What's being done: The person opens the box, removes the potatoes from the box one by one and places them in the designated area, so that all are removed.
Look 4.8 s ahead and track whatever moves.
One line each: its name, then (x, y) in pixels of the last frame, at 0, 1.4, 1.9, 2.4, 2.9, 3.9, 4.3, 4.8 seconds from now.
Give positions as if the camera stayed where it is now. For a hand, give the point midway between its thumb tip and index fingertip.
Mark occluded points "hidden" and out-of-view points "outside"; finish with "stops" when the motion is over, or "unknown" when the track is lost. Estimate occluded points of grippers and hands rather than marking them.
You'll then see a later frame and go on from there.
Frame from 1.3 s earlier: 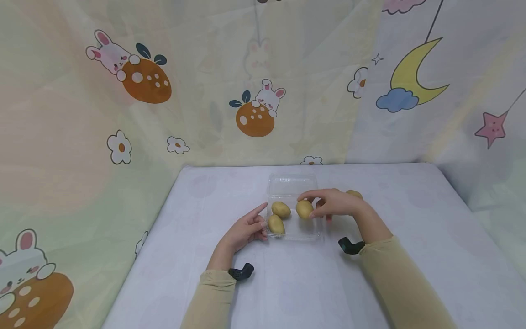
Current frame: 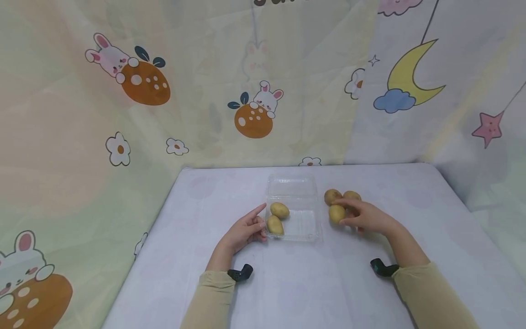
right hand: (339, 215) (341, 220) (341, 219) (343, 214) (332, 210) (295, 204) (286, 206) (282, 210)

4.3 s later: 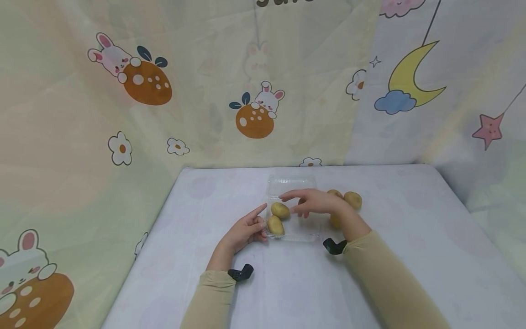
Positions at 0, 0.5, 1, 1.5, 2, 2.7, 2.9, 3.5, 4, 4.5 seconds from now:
yellow potato: (280, 211) (280, 210) (284, 214) (286, 216) (286, 216) (287, 216) (287, 216) (288, 209) (301, 205) (323, 205)
right hand: (287, 206) (283, 210) (285, 212) (287, 216) (286, 218) (285, 219) (285, 219) (287, 212) (300, 206) (323, 206)

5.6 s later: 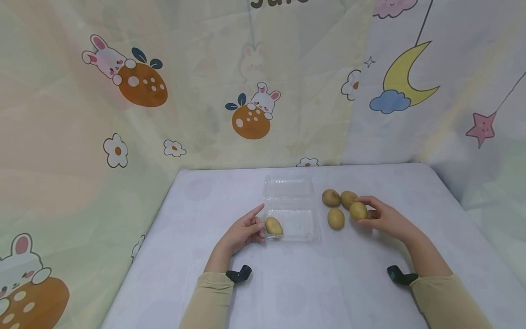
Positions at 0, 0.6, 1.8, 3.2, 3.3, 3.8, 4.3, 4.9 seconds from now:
yellow potato: (358, 212) (358, 216) (355, 218) stops
right hand: (360, 212) (361, 215) (358, 218) (359, 218) (359, 218) (362, 213) (359, 210) (338, 209)

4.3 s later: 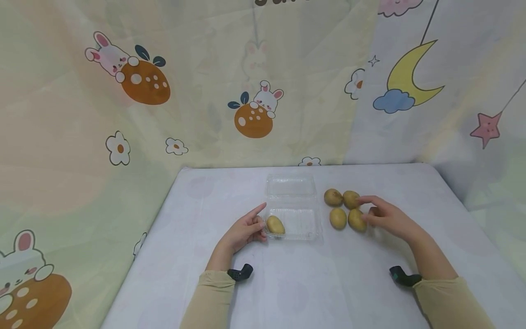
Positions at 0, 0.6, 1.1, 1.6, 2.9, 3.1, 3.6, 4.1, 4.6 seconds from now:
right hand: (362, 210) (341, 208) (310, 208) (292, 209) (275, 223) stops

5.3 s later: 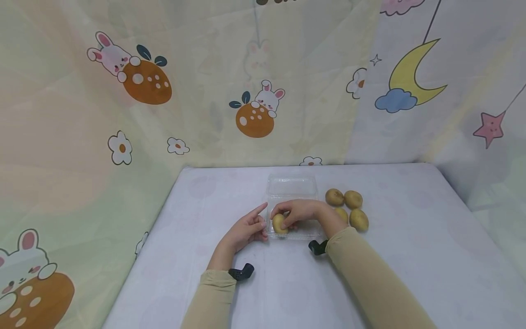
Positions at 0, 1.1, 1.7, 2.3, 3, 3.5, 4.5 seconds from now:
yellow potato: (279, 223) (298, 209) (338, 201) (370, 205) (371, 210) stops
right hand: (278, 226) (297, 209) (339, 197) (373, 201) stops

